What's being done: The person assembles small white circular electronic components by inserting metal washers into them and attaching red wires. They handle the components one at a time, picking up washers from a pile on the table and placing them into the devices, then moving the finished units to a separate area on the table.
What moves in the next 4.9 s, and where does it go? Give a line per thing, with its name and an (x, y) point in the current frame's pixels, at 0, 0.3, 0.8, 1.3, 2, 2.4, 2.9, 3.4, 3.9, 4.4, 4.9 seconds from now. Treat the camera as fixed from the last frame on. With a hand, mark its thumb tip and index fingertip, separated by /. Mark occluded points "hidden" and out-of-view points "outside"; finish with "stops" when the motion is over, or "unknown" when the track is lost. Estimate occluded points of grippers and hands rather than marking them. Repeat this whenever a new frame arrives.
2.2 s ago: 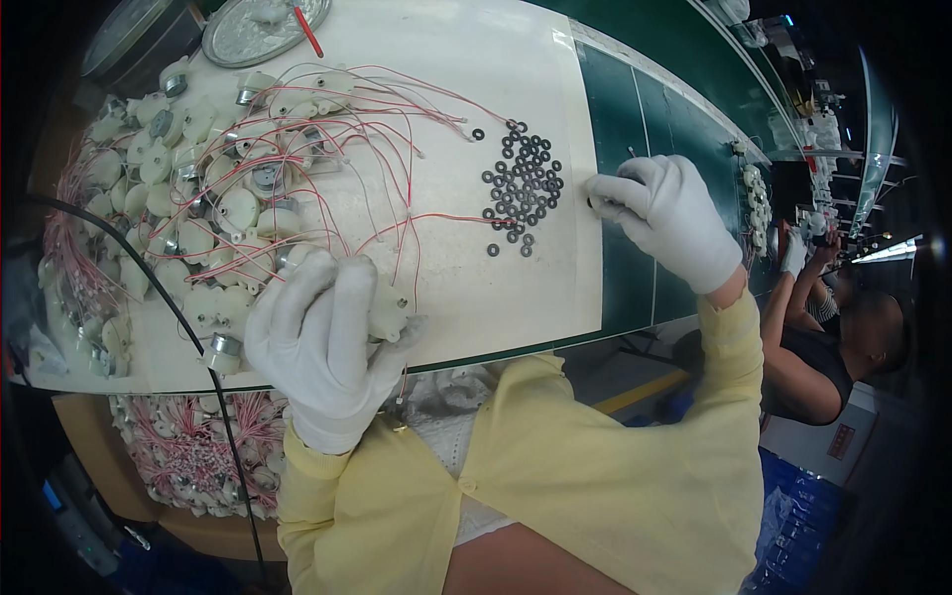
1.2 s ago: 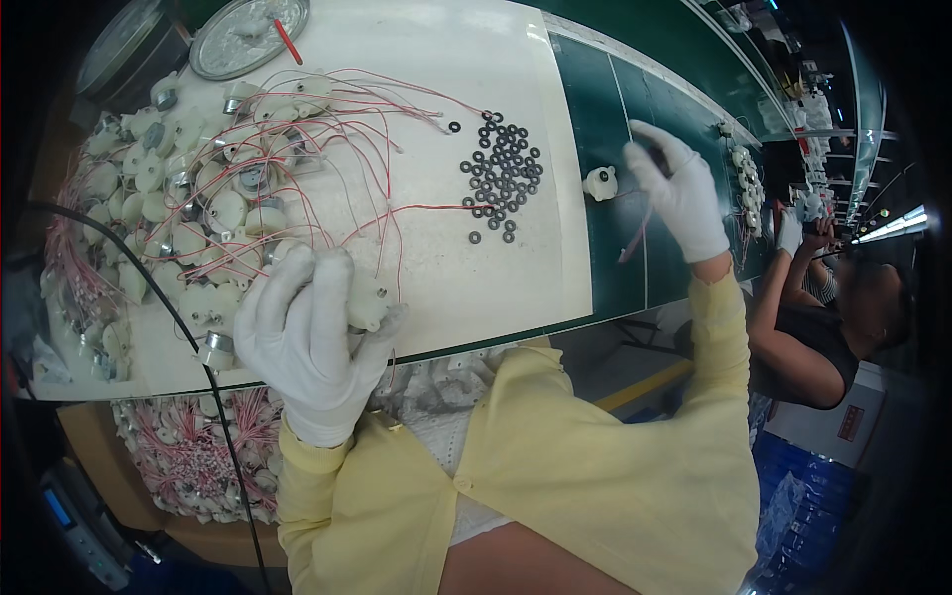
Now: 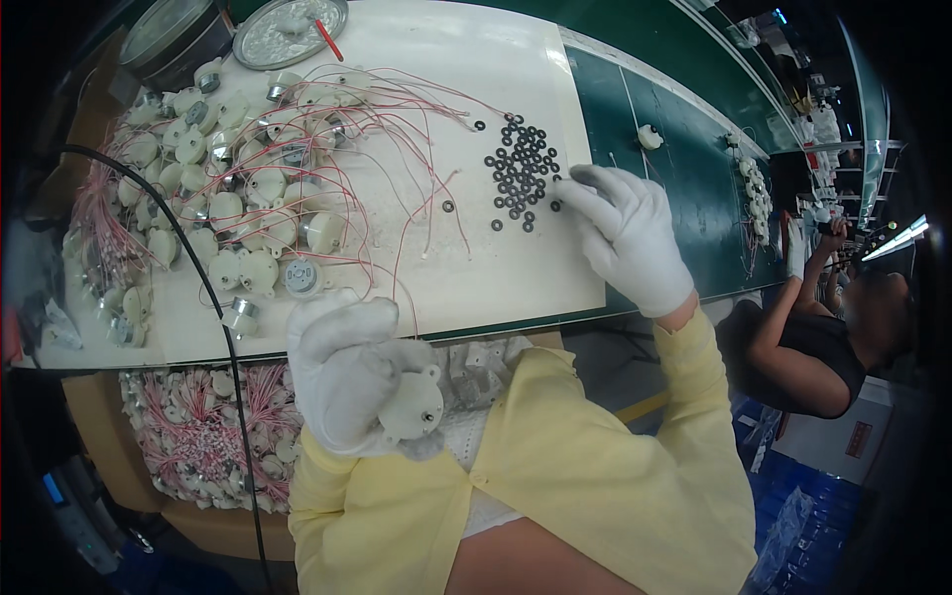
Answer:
white round motor with red wires: (411, 405) (348, 367) (413, 352) (663, 276) (603, 219) (593, 201) (586, 202) (591, 227) (614, 208) (661, 181) (665, 160)
white round motor with red wires: (241, 315) (241, 315) (241, 315) (245, 315) (250, 315) (312, 298) (333, 300) (353, 301) (374, 303) (374, 298) (392, 299)
small dark washer: (448, 205) (448, 205) (448, 205) (448, 205) (448, 205) (448, 205) (553, 194) (629, 168) (668, 157) stops
left hand: (447, 435)/(366, 327) (393, 396)/(273, 297) (429, 368)/(334, 264) (366, 318)/(337, 258) (295, 324)/(260, 292) (337, 306)/(319, 261) (361, 333)/(374, 289) (375, 320)/(384, 258) (381, 298)/(365, 238) (386, 286)/(366, 237) (390, 303)/(332, 220)
right hand: (583, 221)/(557, 190) (454, 257)/(446, 197) (436, 356)/(430, 265) (694, 233)/(590, 220) (593, 220)/(595, 198) (594, 204)/(584, 185) (587, 209)/(581, 192) (589, 224)/(583, 209) (649, 200)/(648, 191) (652, 189)/(655, 167) (441, 323)/(434, 270)

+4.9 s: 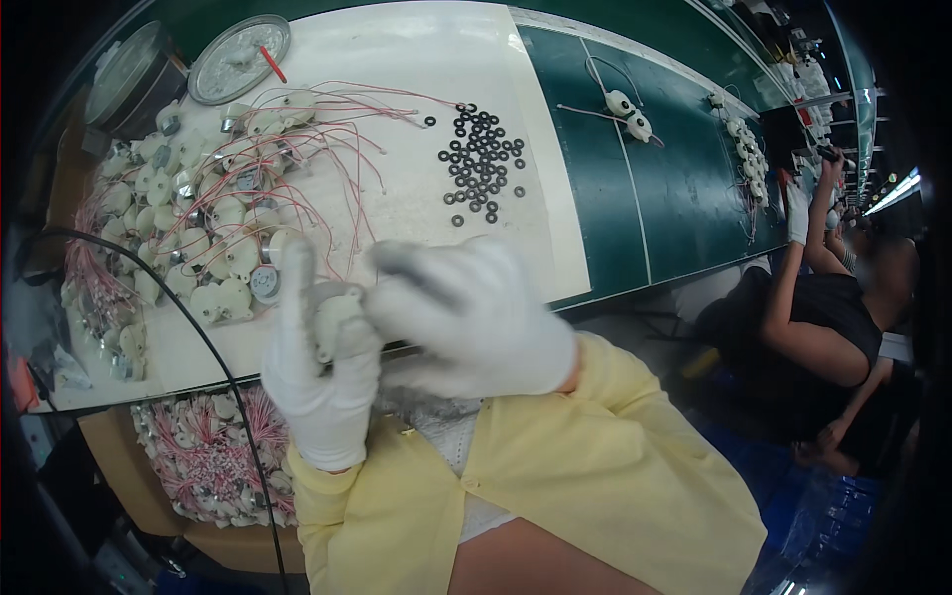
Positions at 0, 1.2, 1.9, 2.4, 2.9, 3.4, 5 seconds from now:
white round motor with red wires: (339, 317) (570, 188) (552, 189) (554, 217) (585, 192) (615, 160) (629, 137)
white round motor with red wires: (283, 248) hidden hidden hidden (376, 288) (370, 292) (634, 167)
left hand: (343, 320)/(283, 246) (320, 254)/(319, 233) (397, 283)/(366, 234) (399, 283)/(368, 232) (391, 282)/(364, 231) (391, 288)/(355, 236) (271, 139)/(266, 126)
right hand: (405, 332)/(378, 282) (564, 189)/(552, 169) (543, 171)/(539, 173) (536, 225)/(549, 201) (596, 182)/(593, 167) (609, 159)/(612, 147) (725, 144)/(581, 14)

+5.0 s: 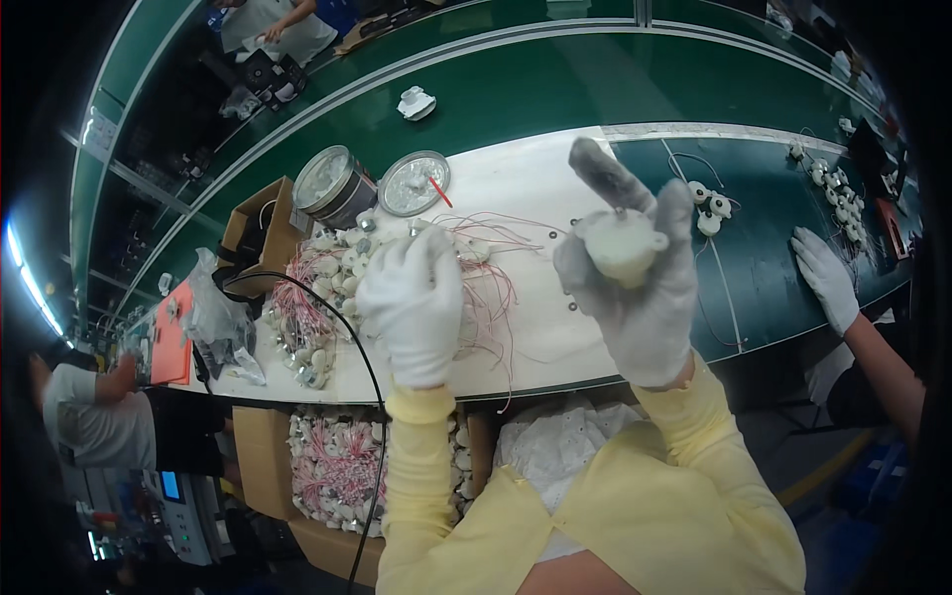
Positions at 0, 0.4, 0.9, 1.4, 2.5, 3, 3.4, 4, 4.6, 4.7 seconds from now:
white round motor with red wires: (622, 247) (710, 306) (671, 290) (658, 259) (653, 283) (684, 277) (686, 261) (711, 235) stops
white round motor with red wires: hidden hidden hidden (545, 355) (545, 358) (541, 356) (545, 373) (589, 324) (679, 286) (675, 279)
left hand: (445, 246)/(442, 237) (485, 248)/(470, 252) (537, 330)/(524, 321) (549, 348)/(538, 332) (549, 350)/(537, 334) (545, 350)/(536, 335) (551, 361)/(541, 351) (546, 293)/(528, 251) (455, 227)/(440, 236) (473, 245)/(461, 246)
right hand: (669, 211)/(578, 164) (714, 253)/(671, 268) (659, 297)/(666, 279) (655, 263)/(646, 244) (648, 288)/(647, 268) (721, 318)/(687, 291) (685, 262)/(682, 247) (613, 283)/(555, 324) (667, 276)/(658, 268) (655, 273)/(658, 259)

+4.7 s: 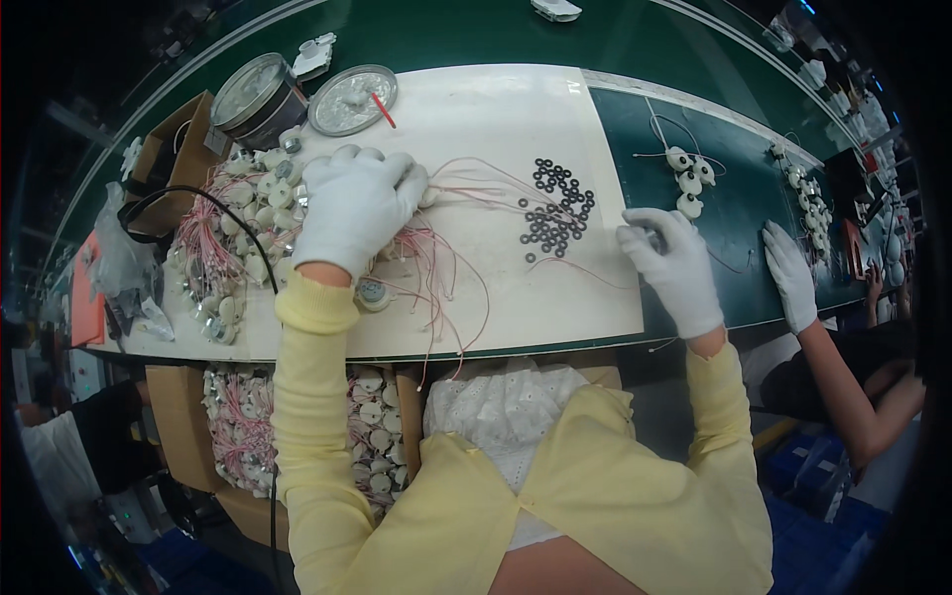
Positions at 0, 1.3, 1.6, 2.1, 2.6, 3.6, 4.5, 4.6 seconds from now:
white round motor with red wires: (643, 242) (615, 250) (606, 250) (607, 245) (619, 269) (691, 232) (691, 199) (691, 199)
white round motor with red wires: hidden hidden hidden hidden (477, 307) (458, 319) (449, 329) (448, 329)
left hand: (415, 175)/(400, 175) (452, 284)/(446, 249) (473, 296)/(471, 247) (450, 293)/(450, 254) (477, 303)/(475, 272) (478, 315)/(462, 265) (470, 326)/(444, 287) (469, 327)/(443, 288)
right hand: (622, 233)/(625, 218) (621, 255)/(609, 234) (619, 260)/(599, 240) (624, 254)/(599, 235) (642, 269)/(618, 258) (685, 254)/(692, 232) (728, 174)/(731, 145) (705, 148)/(708, 117)

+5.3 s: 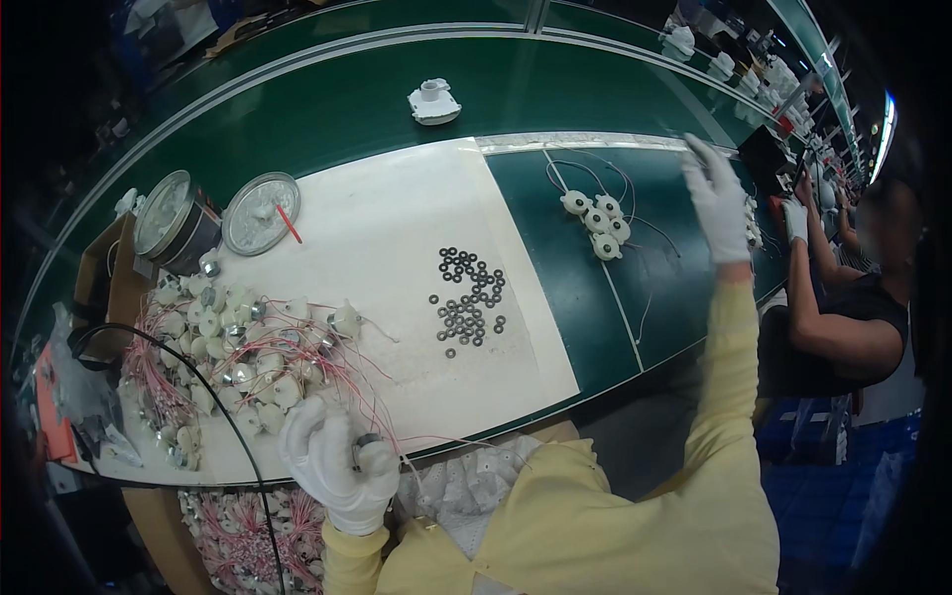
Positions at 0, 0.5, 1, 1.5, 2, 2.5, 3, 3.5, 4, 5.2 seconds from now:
white round motor with red wires: (372, 452) (493, 414) (593, 388) (555, 317) (547, 315) (539, 306) (511, 320) (568, 304) (584, 310) (628, 251)
left hand: (380, 442)/(334, 403) (521, 430)/(525, 400) (365, 315)/(351, 300) (395, 381)/(383, 342) (409, 392)/(393, 354) (411, 388)/(397, 353) (412, 390)/(398, 354) (408, 395)/(397, 358) (410, 407)/(391, 373) (408, 423)/(372, 376)
right hand: (684, 159)/(685, 142) (500, 370)/(420, 364) (613, 300)/(579, 397) (542, 314)/(556, 311) (537, 317)/(544, 306) (544, 294)/(534, 284) (513, 327)/(516, 307) (573, 289)/(564, 275) (570, 309)/(576, 292) (652, 253)/(654, 226)

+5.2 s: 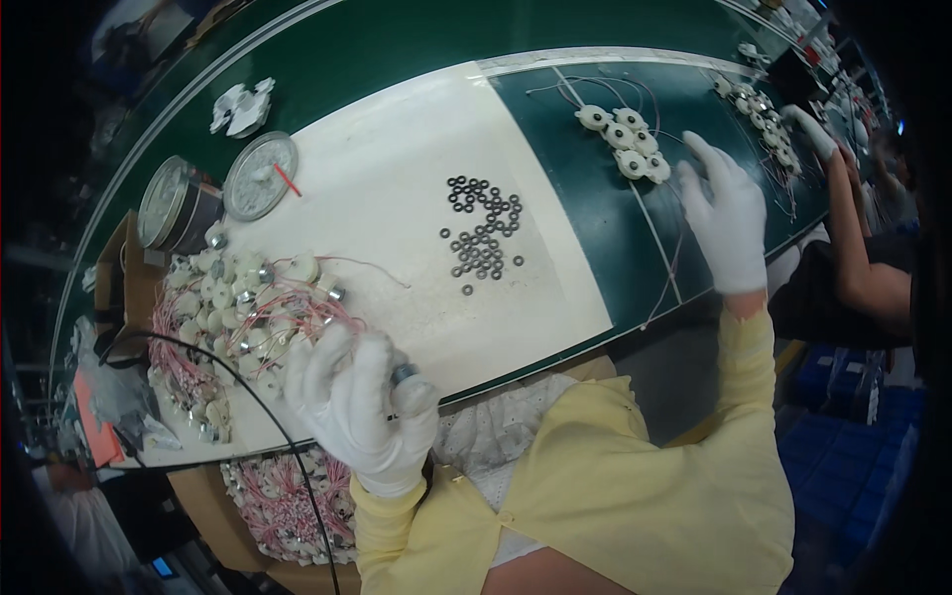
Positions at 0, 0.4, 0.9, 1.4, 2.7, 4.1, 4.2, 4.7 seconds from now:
white round motor with red wires: (405, 385) (514, 362) (599, 265) (564, 252) (570, 278) (614, 237) (614, 237) (607, 229)
white round motor with red wires: (327, 290) (327, 290) hidden hidden (422, 321) (420, 321) (417, 321) (424, 328)
left hand: (420, 374)/(376, 326) (477, 359)/(451, 292) (371, 285)/(363, 266) (410, 307)/(398, 284) (425, 316)/(409, 286) (422, 322)/(408, 285) stops
right hand: (684, 172)/(684, 142) (496, 389)/(496, 294) (594, 279)/(590, 255) (555, 251)/(546, 238) (549, 282)/(584, 268) (646, 232)/(644, 213) (658, 227)/(660, 207) (597, 238)/(608, 228)

